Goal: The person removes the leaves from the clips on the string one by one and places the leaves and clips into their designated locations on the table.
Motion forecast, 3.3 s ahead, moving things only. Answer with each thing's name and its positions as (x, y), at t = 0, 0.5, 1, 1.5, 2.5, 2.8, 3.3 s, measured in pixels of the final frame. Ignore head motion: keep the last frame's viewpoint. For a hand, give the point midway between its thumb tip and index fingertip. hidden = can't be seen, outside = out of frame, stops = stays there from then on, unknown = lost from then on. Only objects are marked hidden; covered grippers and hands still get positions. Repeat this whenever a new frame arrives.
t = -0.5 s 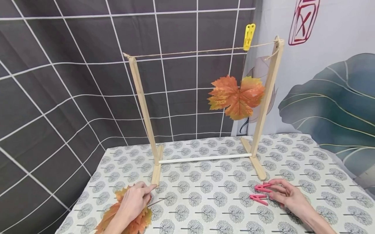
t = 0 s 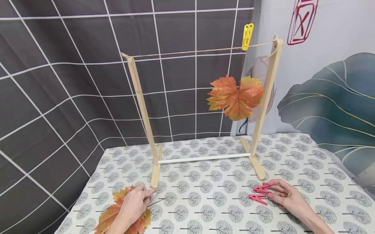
left hand: (155, 195) (155, 199) (154, 197) (172, 175) (206, 113) (208, 104) (217, 93)
right hand: (269, 190) (269, 191) (270, 188) (271, 166) (272, 106) (273, 90) (272, 61)

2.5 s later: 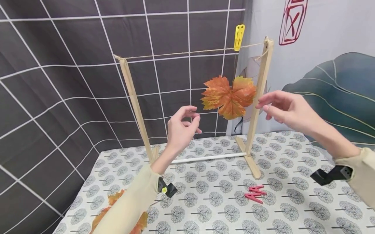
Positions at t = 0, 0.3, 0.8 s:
left hand: (201, 113) (202, 105) (211, 94)
right hand: (265, 106) (265, 90) (264, 61)

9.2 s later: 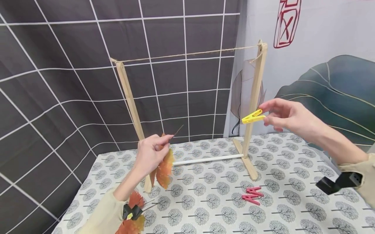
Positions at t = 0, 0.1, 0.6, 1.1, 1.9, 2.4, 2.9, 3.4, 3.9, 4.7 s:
yellow clothespin: (253, 118) (253, 121) (254, 140) (255, 160) (256, 184) (257, 195) (258, 201) (258, 207) stops
orange and yellow artificial leaf: (163, 169) (161, 172) (148, 184) (131, 199) (122, 216) (125, 221) (125, 223) (121, 222) (118, 221) (116, 220)
left hand: (173, 142) (171, 144) (162, 154) (150, 165) (139, 184) (139, 191) (140, 196) (144, 198) (144, 201) (144, 206)
right hand: (266, 116) (266, 120) (267, 140) (267, 160) (270, 185) (270, 195) unknown

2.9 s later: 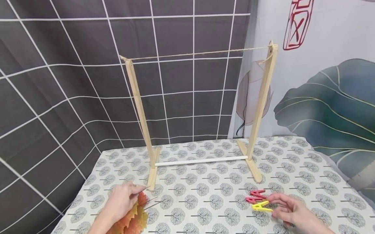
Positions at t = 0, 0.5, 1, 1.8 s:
orange and yellow artificial leaf: (129, 220) (125, 219) (122, 217) (120, 217)
left hand: (143, 193) (148, 197) (148, 199) (148, 204)

